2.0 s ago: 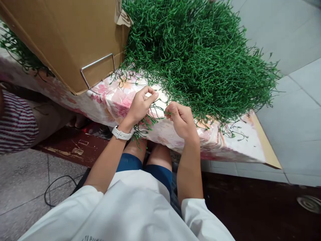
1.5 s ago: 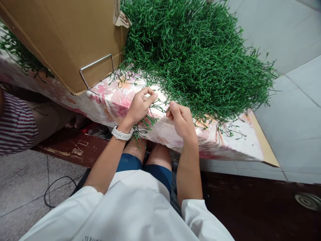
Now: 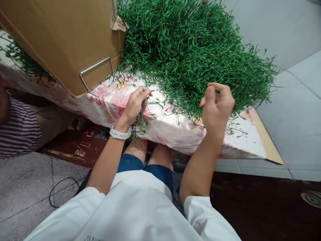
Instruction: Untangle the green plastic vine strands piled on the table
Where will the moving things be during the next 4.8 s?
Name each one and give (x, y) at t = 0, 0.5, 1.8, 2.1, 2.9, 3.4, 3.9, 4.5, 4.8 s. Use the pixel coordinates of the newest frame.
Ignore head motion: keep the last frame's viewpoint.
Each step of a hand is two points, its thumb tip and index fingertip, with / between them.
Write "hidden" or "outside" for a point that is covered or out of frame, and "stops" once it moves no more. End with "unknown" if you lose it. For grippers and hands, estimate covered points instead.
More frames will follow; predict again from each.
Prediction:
small bunch of green plastic vine strands: (140, 123) (142, 122) (137, 119) (136, 120) (137, 120) (139, 123) (140, 124) (122, 120) (123, 127)
left hand: (149, 91)/(149, 97) (153, 100)/(151, 97) (139, 87)/(130, 88) (139, 93)/(134, 89) (146, 88)/(143, 92) (145, 86)/(142, 94) (148, 87)/(145, 96) (111, 69)/(111, 80) (127, 83)/(129, 92)
right hand: (211, 91)/(208, 95) (156, 105)/(160, 114) (210, 122)/(205, 129) (206, 115)/(203, 120) (150, 106)/(154, 114) (151, 119)/(154, 125) (156, 125)/(157, 136) (174, 140)/(172, 145) (185, 119)/(180, 122)

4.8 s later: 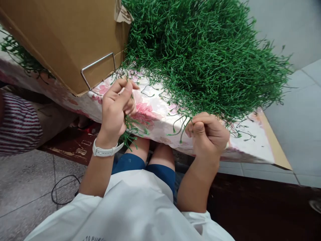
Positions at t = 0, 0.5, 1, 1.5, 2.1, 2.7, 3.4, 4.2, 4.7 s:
small bunch of green plastic vine strands: (128, 129) (155, 140) (134, 152) (141, 143) (159, 157) (165, 165) (146, 122) (171, 150) (173, 160)
left hand: (134, 81)/(135, 91) (183, 128)/(168, 134) (126, 142)/(112, 132) (163, 107)/(158, 118) (190, 142)/(166, 151) (179, 133)/(173, 153) (161, 92)/(158, 91) (179, 88)/(180, 101) (138, 113)/(158, 119)
right hand: (195, 123)/(190, 125) (191, 126)/(186, 134) (231, 158)/(231, 161) (206, 102)/(202, 103) (171, 141)/(178, 151) (260, 148)/(228, 163) unknown

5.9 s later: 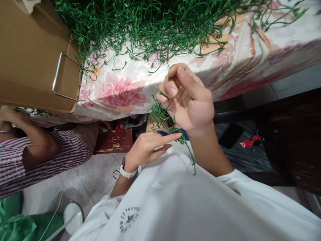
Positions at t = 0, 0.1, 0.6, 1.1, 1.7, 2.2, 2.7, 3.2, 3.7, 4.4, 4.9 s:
small bunch of green plastic vine strands: (164, 119) (162, 119) (156, 120) (153, 120) (148, 125) (114, 117) (152, 110) (148, 112) (153, 119) (165, 139) (121, 85)
left hand: (170, 145)/(177, 136) (173, 140)/(183, 135) (164, 121)/(152, 118) (143, 115)/(150, 111) (130, 104)/(134, 113) (62, 101)/(89, 114) (156, 101)/(154, 103) (153, 103)/(149, 103) (152, 120)/(154, 125) (164, 134)/(161, 142) (133, 52)/(121, 50)
right hand: (177, 63)/(171, 79) (169, 67)/(166, 79) (157, 94)/(152, 102) (156, 110)/(162, 114) (156, 113)/(163, 120) (186, 85)/(187, 93) (160, 102)/(166, 106) (154, 113)/(160, 114) (174, 97)/(178, 105) (255, 33)/(246, 53) (172, 22)/(173, 10)

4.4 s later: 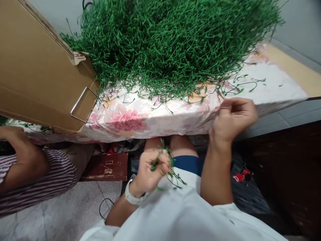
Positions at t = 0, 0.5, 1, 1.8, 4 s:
small bunch of green plastic vine strands: (166, 164) (130, 114) (132, 123) (134, 142) (128, 125)
left hand: (165, 159)/(162, 167) (144, 94)/(135, 93) unknown
right hand: (219, 100)/(217, 108) (172, 87)/(172, 82) (168, 160)/(168, 157) (174, 140)/(170, 142) (172, 101)/(168, 81)

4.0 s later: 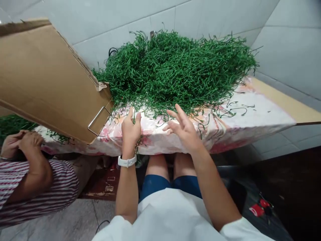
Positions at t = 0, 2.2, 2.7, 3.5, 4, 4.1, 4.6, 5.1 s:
small bunch of green plastic vine strands: (135, 139) (129, 155) (152, 159) (127, 152) (135, 155) (138, 156) (137, 154) (140, 160)
left hand: (141, 111)/(137, 107) (113, 129)/(112, 130) (147, 134)/(148, 138) (121, 138)/(112, 138) (123, 132)/(122, 128) (126, 132)/(127, 127) (129, 143)/(128, 127) (125, 132)/(126, 129)
right hand: (172, 121)/(170, 105) (224, 131)/(182, 137) (149, 138)/(147, 137) (177, 171)/(180, 181) (168, 113)/(156, 117) (165, 118)/(156, 120) (178, 110)/(171, 92) (145, 156)/(145, 154)

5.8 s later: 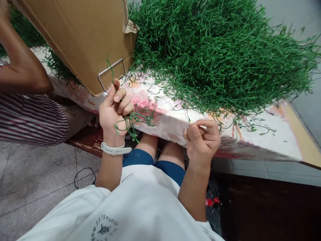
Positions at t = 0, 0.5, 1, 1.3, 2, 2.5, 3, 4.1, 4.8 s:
small bunch of green plastic vine strands: (135, 119) (142, 124) (147, 126) (157, 127) (185, 142) (191, 144) (157, 116) (189, 145) (153, 108)
left hand: (112, 85)/(114, 82) (122, 87)/(124, 84) (114, 84)/(120, 83) (148, 98)/(151, 97) (182, 142)/(166, 145) (181, 135)/(169, 141) (155, 106)/(150, 108) (196, 139)/(186, 146) (169, 89)/(161, 93)
right hand: (191, 126)/(193, 126) (147, 137)/(147, 127) (171, 130)/(162, 139) (174, 131)/(173, 139) (202, 131)/(189, 142) (230, 128)/(203, 145) (271, 133)/(228, 149) (215, 133)/(203, 151) (272, 141)/(232, 157)

